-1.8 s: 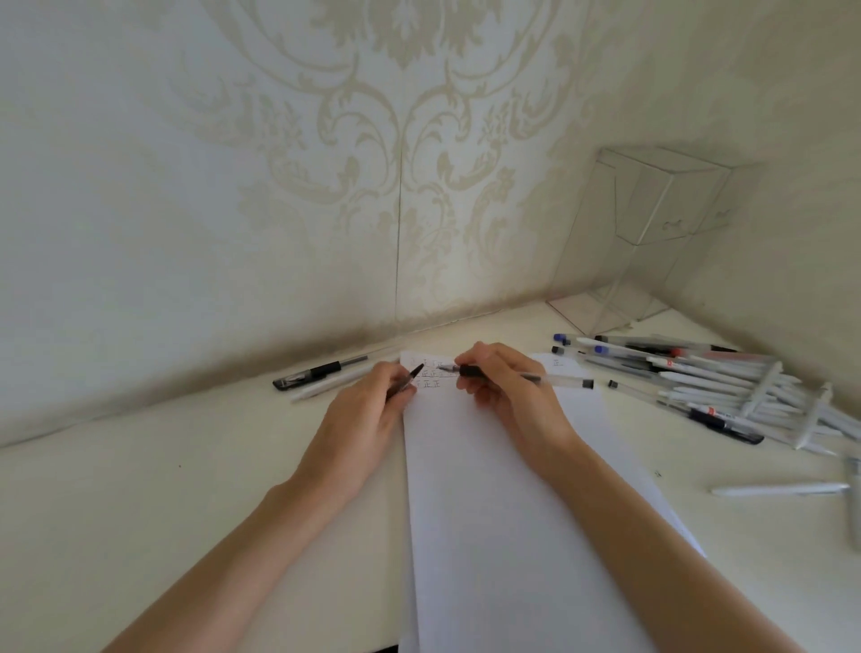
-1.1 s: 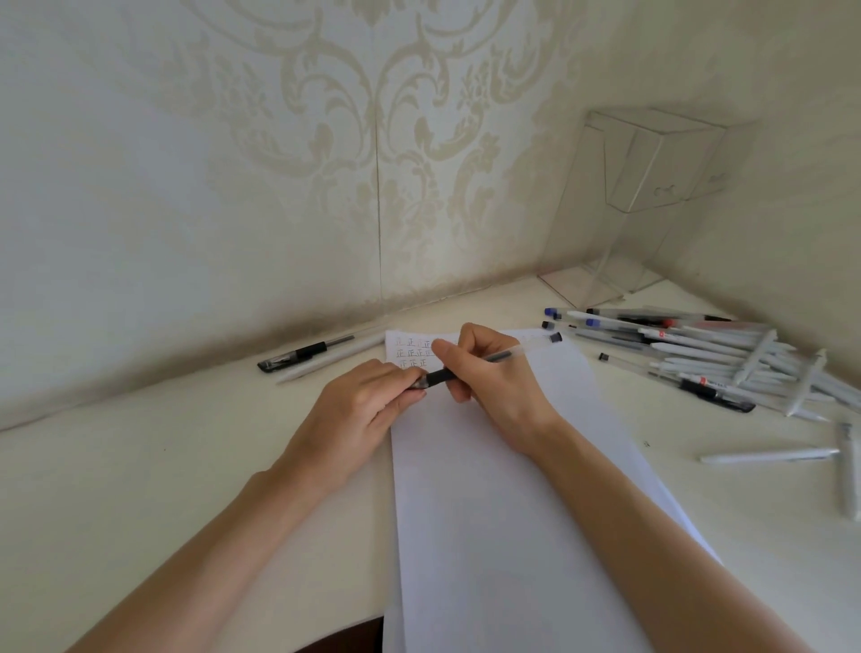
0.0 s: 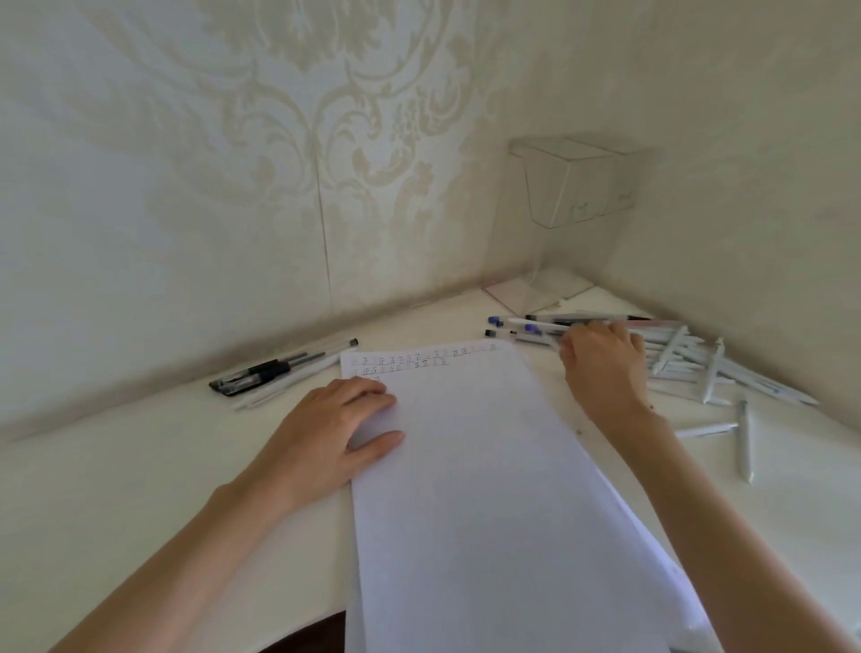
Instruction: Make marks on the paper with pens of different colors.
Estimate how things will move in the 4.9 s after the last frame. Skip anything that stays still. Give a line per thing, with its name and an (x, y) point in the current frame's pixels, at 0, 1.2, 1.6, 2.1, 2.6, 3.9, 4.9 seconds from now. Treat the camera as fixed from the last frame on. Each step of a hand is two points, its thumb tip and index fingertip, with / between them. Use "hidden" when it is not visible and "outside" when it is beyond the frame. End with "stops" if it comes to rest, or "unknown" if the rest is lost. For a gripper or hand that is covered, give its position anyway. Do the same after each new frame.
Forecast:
black-grip gel pen: hidden (405, 363) (426, 335) (427, 337) (429, 337) (425, 342) (289, 335)
left hand: (404, 431)/(394, 402) (383, 389)/(374, 381) (408, 423)/(393, 390) (404, 415)/(390, 380) (405, 415)/(389, 382) (362, 386)/(360, 384) (261, 357)/(260, 349)
right hand: (575, 341)/(574, 343) (398, 359)/(387, 376) (394, 349)/(403, 350) (400, 348)/(415, 352) (403, 347)/(418, 352) (390, 340)/(414, 352) (428, 325)/(433, 344)

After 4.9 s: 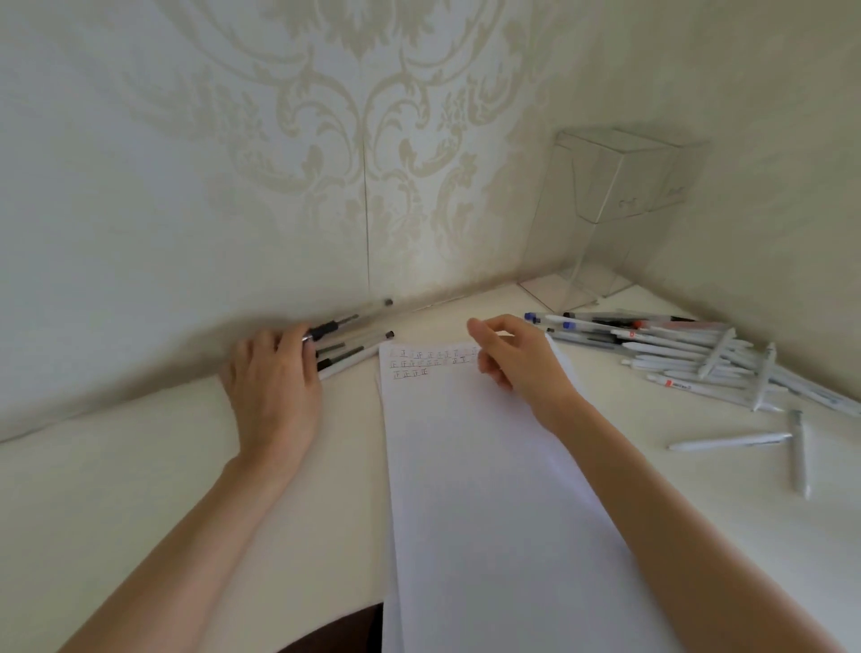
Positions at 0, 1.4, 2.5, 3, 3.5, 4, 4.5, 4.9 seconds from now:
black-grip gel pen: (330, 326) (336, 350) stops
frosted pen with black end: hidden (471, 329) (490, 353) (472, 333) (472, 333) (471, 334) (492, 328) (454, 342)
left hand: (302, 347)/(300, 338) (430, 402)/(422, 390) (427, 390)/(397, 362) (434, 413)/(426, 387) (434, 411)/(422, 378) (434, 410)/(421, 382) (375, 380)/(381, 350) (397, 373)/(391, 363)
right hand: (468, 320)/(472, 340) (475, 346)/(487, 351) (474, 345)/(451, 353) (438, 344)/(455, 348) (437, 347)/(452, 350) (436, 348)/(451, 350) (440, 316)/(467, 337) (433, 314)/(444, 343)

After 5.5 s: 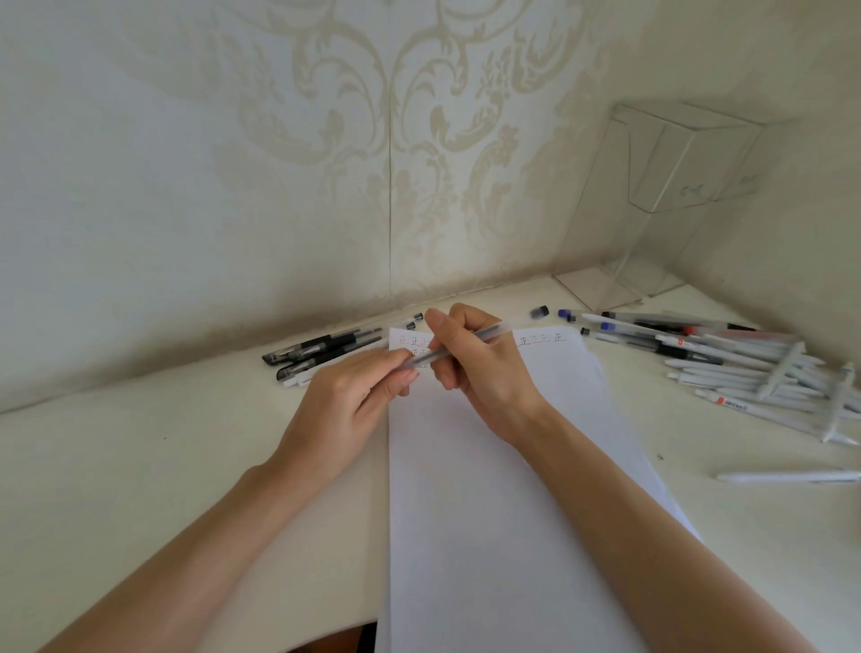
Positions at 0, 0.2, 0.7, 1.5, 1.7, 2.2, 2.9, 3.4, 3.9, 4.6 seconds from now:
frosted pen with black end: (465, 341) (415, 308) (341, 325) stops
frosted pen with blue end: (666, 338) (666, 338) (629, 334) (548, 326) (488, 359) (494, 373) (513, 330) stops
left hand: (412, 367)/(410, 374) (373, 335)/(377, 324) (450, 410)/(453, 384) (464, 406)/(446, 360) (455, 397)/(442, 378) (453, 401)/(436, 401) (469, 424)/(460, 382) (459, 411)/(443, 379) stops
right hand: (427, 312)/(445, 352) (444, 296)/(428, 314) (634, 337)/(623, 336) (549, 313)/(556, 327) (499, 346)/(496, 352) (477, 366)/(477, 381) (462, 328)/(471, 339) (473, 338)/(491, 347) stops

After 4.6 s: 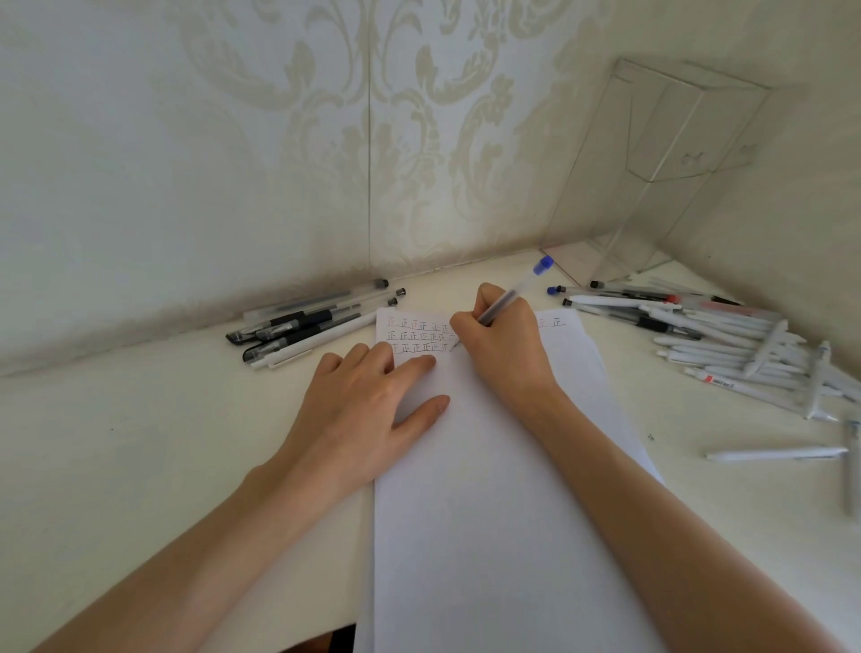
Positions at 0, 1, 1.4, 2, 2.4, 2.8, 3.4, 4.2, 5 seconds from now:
frosted pen with blue end: (503, 303) (502, 309) (528, 303) (488, 318) (479, 330) (327, 290) (327, 301) stops
white click pen with orange label: hidden hidden hidden hidden hidden hidden hidden (598, 341) (560, 313)
left hand: (444, 394)/(428, 366) (420, 355)/(398, 358) (420, 360)/(401, 360) (409, 356)/(400, 346) (415, 369)/(409, 364) (278, 312)/(280, 307) (501, 474)/(513, 404) (499, 461)/(508, 420) (496, 446)/(493, 399)
right hand: (460, 319)/(486, 322) (459, 325)/(483, 327) (463, 297)/(485, 317) (453, 288)/(474, 327) (437, 308)/(465, 343) (475, 291)/(469, 307) (705, 348)/(704, 314) (512, 343)/(564, 362) (494, 325)/(516, 334)

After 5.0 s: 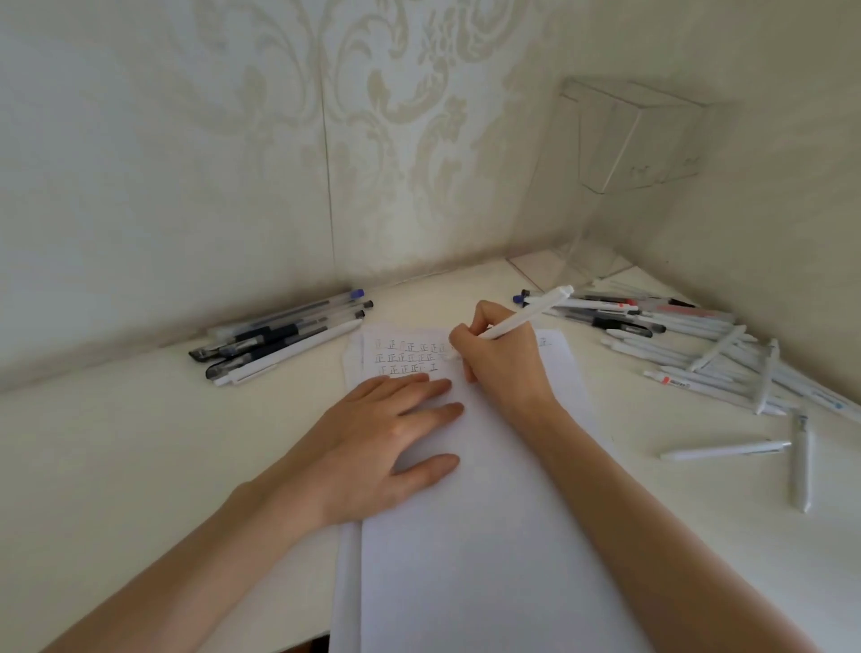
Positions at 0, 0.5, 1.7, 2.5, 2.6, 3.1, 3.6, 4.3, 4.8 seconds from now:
white click pen with orange label: (517, 320) (506, 322) (486, 361) (415, 381) (393, 343) (267, 312) (264, 324) stops
left hand: (457, 452)/(458, 406) (455, 452)/(457, 406) (445, 418)/(429, 372) (447, 446)/(434, 411) (404, 381)/(410, 366) (265, 332)/(273, 311) (457, 453)/(459, 416) (436, 429)/(443, 412) (432, 429)/(438, 418)
right hand: (459, 334)/(479, 342) (455, 337)/(481, 346) (436, 332)/(444, 323) (419, 338)/(409, 306) (422, 326)/(420, 280) (430, 328)/(417, 300) (642, 353)/(640, 337) (465, 345)/(500, 367) (456, 360)/(479, 356)

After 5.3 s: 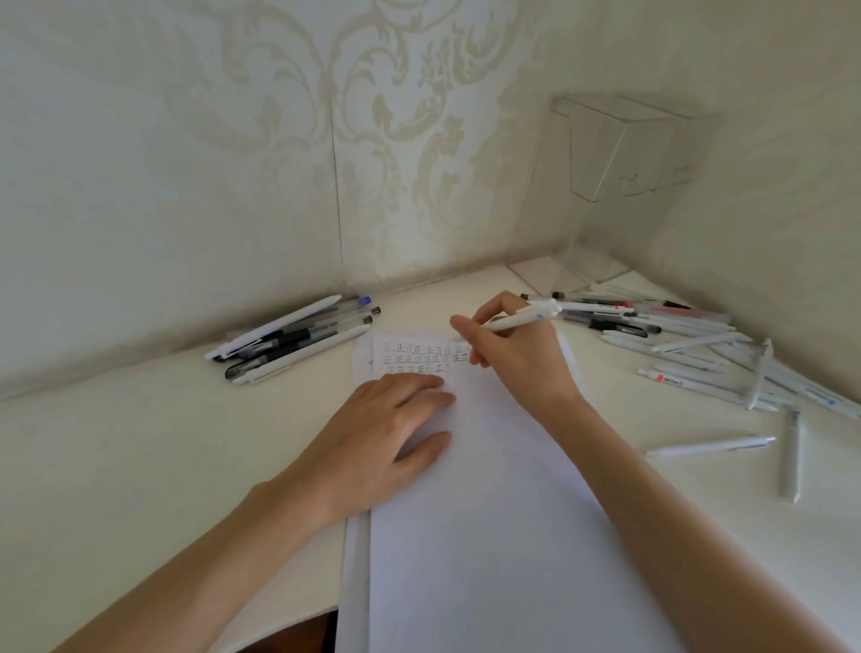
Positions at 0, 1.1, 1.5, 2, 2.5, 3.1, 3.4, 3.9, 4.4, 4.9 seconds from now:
white click pen with blue label: (511, 320) (523, 328) (524, 327) (513, 361) (439, 382) (315, 314) stops
plain white click pen: hidden hidden hidden hidden hidden hidden (630, 298) (551, 276) (473, 371) hidden
left hand: (449, 436)/(452, 403) (464, 451)/(468, 405) (463, 453)/(472, 400) (456, 436)/(452, 396) (453, 440)/(460, 392) (299, 331)/(319, 310) (447, 424)/(446, 387) (445, 422)/(439, 393) (422, 406)/(426, 392) (395, 393)/(402, 388)
right hand: (458, 316)/(473, 329) (470, 342)/(491, 353) (466, 343)/(484, 354) (453, 331)/(465, 331) (443, 346)/(434, 322) (476, 322)/(466, 304) (589, 327)/(582, 291) (556, 285)/(552, 268) (488, 365)/(454, 364) (504, 350)/(471, 325)

